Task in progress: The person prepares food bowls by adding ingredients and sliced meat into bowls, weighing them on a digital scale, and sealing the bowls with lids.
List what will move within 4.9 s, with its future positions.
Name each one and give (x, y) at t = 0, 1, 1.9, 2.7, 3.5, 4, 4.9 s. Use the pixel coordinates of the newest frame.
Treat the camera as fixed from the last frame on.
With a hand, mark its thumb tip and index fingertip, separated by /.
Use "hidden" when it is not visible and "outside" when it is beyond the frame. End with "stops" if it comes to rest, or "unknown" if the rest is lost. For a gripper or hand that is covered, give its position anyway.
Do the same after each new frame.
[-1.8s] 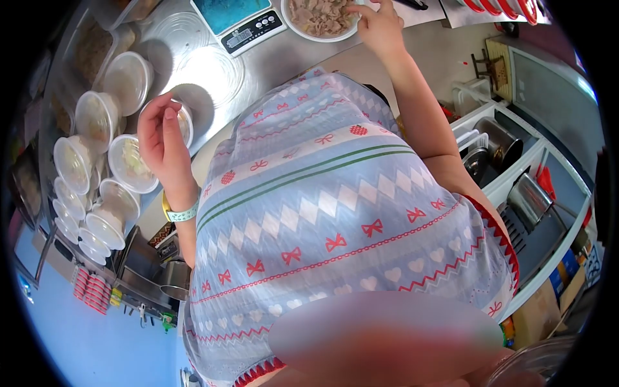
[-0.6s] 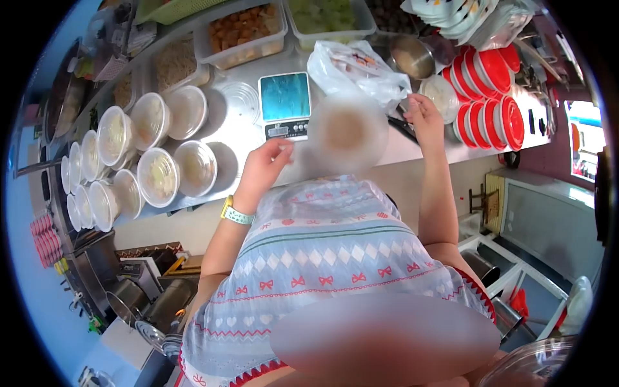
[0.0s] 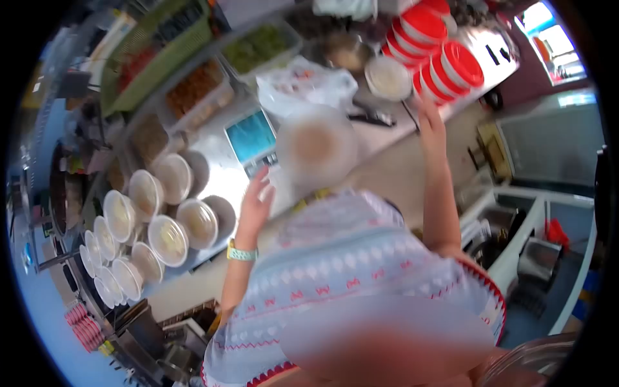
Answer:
left hand: (271, 187)/(269, 172) (332, 244)/(298, 225) (473, 337)/(475, 340) (507, 227)/(505, 230) (492, 230)/(490, 236) (476, 223)/(477, 230) (246, 266)/(249, 267)
right hand: (419, 110)/(422, 92) (440, 244)/(390, 280) (353, 325)/(348, 328) (396, 287)/(399, 291) (436, 215)/(432, 220) (328, 210)/(321, 216) (247, 224)/(233, 229)

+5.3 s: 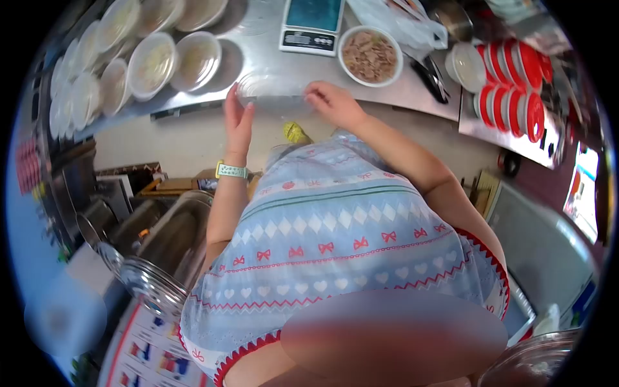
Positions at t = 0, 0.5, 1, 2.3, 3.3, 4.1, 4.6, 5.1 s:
clear round plastic lid: (273, 93) (373, 55) (371, 56) (375, 53) stops
left hand: (252, 105)/(239, 86) (344, 44)/(342, 35) (342, 47)/(340, 42) (346, 68)/(340, 63) (350, 79)/(349, 74) (349, 77)/(353, 78) (356, 77)/(361, 77) (359, 81)/(359, 79)
right hand: (311, 101)/(306, 93) (404, 58)/(406, 51) (396, 54)/(390, 52) (376, 92)/(370, 73) (356, 76)/(354, 71) (354, 83)/(352, 69) (358, 80)/(357, 65) (363, 80)/(359, 65)

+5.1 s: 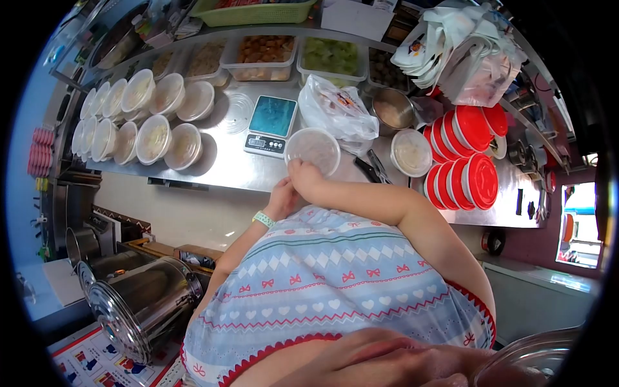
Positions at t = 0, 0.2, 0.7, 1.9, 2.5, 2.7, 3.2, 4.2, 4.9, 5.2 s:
clear round plastic lid: (312, 152) (312, 152) (311, 152) (305, 113) (351, 107) (350, 115) (339, 127) (343, 137) (336, 118) (343, 112)
left hand: (296, 179)/(298, 178) (297, 180)/(298, 179) (297, 182)/(299, 181) (296, 177)/(300, 180) (113, 83)/(115, 82) (100, 59)/(101, 56) (117, 33)/(116, 33) (122, 28)/(120, 30) (120, 19)/(119, 21) (109, 28)/(112, 26)
right hand: (300, 179)/(297, 166) (300, 177)/(298, 168) (299, 179)/(297, 166) (313, 143)/(309, 131) (373, 125)/(378, 118) (365, 139)/(371, 133) (350, 150)/(358, 150) (351, 165)/(358, 165) (346, 142)/(355, 146) (354, 135)/(363, 139)

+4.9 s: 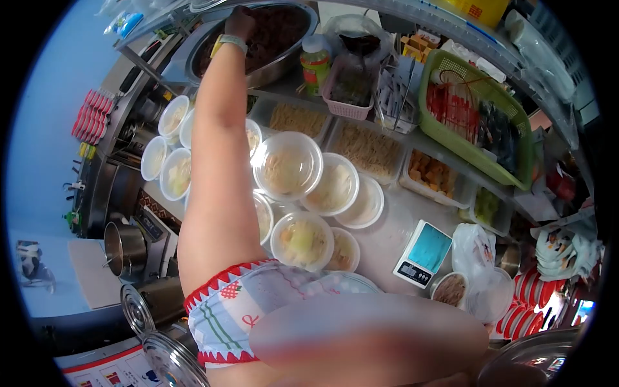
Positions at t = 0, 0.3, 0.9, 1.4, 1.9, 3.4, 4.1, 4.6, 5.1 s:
clear round plastic lid: (489, 295) (495, 290) (490, 304) (493, 296) (495, 285) (493, 294) (482, 266) hidden hidden
small bunch of meat slices: hidden hidden hidden hidden hidden (227, 62) (448, 299) (464, 300) (444, 303)
left hand: (257, 18)/(254, 18) (237, 25)/(241, 23) (239, 35)/(232, 28) (246, 23)/(242, 19) (238, 30)/(234, 28) (224, 48)/(228, 48) (443, 295)/(444, 289) (460, 304)/(461, 297) (441, 305)/(441, 300)
right hand: (491, 325)/(491, 321) (497, 320)/(496, 315) (489, 332)/(492, 327) (495, 328)/(493, 322) (499, 316)/(498, 312) (496, 322)/(495, 316) (484, 277)/(489, 271) (468, 303)/(468, 297) (471, 294)/(470, 287)

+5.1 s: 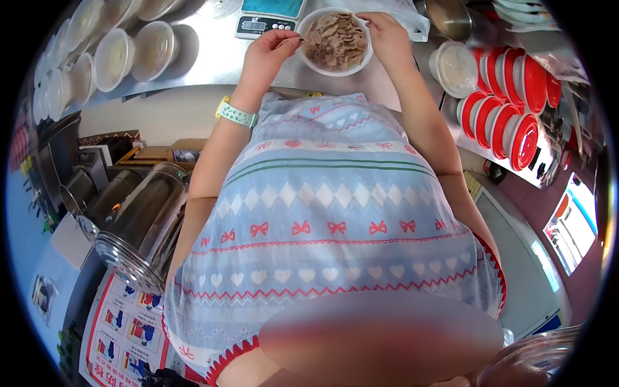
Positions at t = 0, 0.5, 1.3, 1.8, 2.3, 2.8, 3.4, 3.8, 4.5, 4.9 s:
clear round plastic lid: hidden hidden hidden hidden hidden hidden (334, 49) (336, 52) (338, 50) (351, 55)
small bunch of meat slices: (303, 40) (306, 38) (333, 27) (335, 27) (333, 37) (332, 39) hidden hidden hidden hidden
left hand: (295, 41)/(297, 36) (298, 42)/(300, 38) (330, 24)/(327, 18) (330, 28)/(334, 21) (325, 24)/(329, 21) (275, 38)/(275, 31) (286, 40)/(289, 33) (298, 45)/(296, 35) (334, 52)/(325, 16) (335, 80)/(326, 30)
right hand: (364, 25)/(356, 15) (358, 29)/(349, 20) (385, 43)/(381, 37) (389, 49)/(386, 42) (387, 42)/(383, 35) (375, 18)/(371, 6) (370, 40)/(368, 37) (368, 44)/(366, 42) (343, 47)/(350, 21) (337, 75)/(352, 31)

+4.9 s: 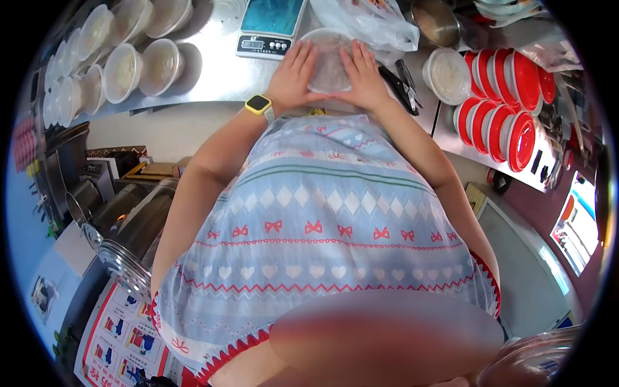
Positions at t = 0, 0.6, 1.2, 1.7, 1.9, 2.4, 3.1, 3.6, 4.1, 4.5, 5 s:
white bowl of sliced meat: (328, 62) (329, 65) (329, 68) (328, 75) (344, 90) (464, 188) (511, 162) (512, 165) (512, 165) hidden hidden
clear round plastic lid: (328, 60) (329, 62) (331, 67) (328, 73) (341, 86) (460, 184) (510, 160) (513, 164) (513, 164) hidden hidden
left hand: (330, 93)/(320, 45) (303, 80)/(299, 72) (298, 58)/(300, 56) (296, 56)/(298, 57) (311, 65)/(311, 68) (441, 156)/(439, 156) (501, 173)/(500, 170) (509, 358)/(512, 367) (390, 284)/(413, 230) (254, 184)/(235, 174) (218, 346)/(215, 355)
right hand: (333, 89)/(344, 45) (331, 90)/(355, 54) (362, 77)/(359, 79) (357, 88)/(353, 89) (368, 103)/(365, 104) (460, 192)/(456, 191) (510, 173)/(506, 172) (477, 184)/(471, 187) (365, 128)/(350, 109) (365, 122)/(350, 132) (233, 180)/(227, 182)

